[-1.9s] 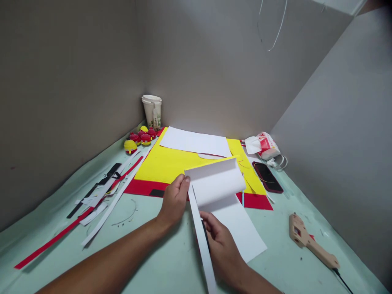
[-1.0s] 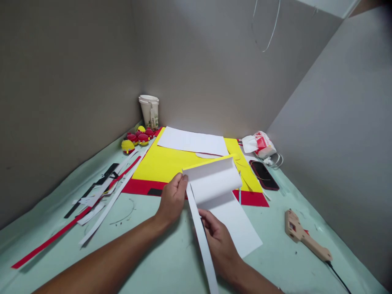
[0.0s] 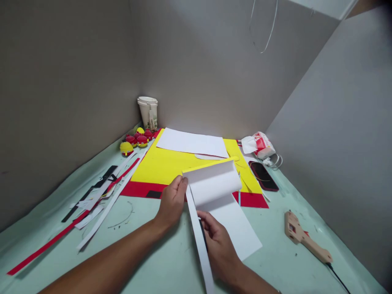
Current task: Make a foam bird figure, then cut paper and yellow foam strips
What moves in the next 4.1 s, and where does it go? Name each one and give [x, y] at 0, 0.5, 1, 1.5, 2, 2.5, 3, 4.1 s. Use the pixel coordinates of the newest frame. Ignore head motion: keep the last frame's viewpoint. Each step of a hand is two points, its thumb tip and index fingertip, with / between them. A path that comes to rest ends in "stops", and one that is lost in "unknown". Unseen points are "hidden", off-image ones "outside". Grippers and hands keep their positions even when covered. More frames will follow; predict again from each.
right hand: [195, 225]/[189, 215] [195, 226]/[188, 215] [195, 226]/[189, 216] [195, 227]/[189, 215] [194, 228]/[188, 216] [194, 230]/[189, 218] [194, 229]/[189, 218] [196, 229]/[195, 207]

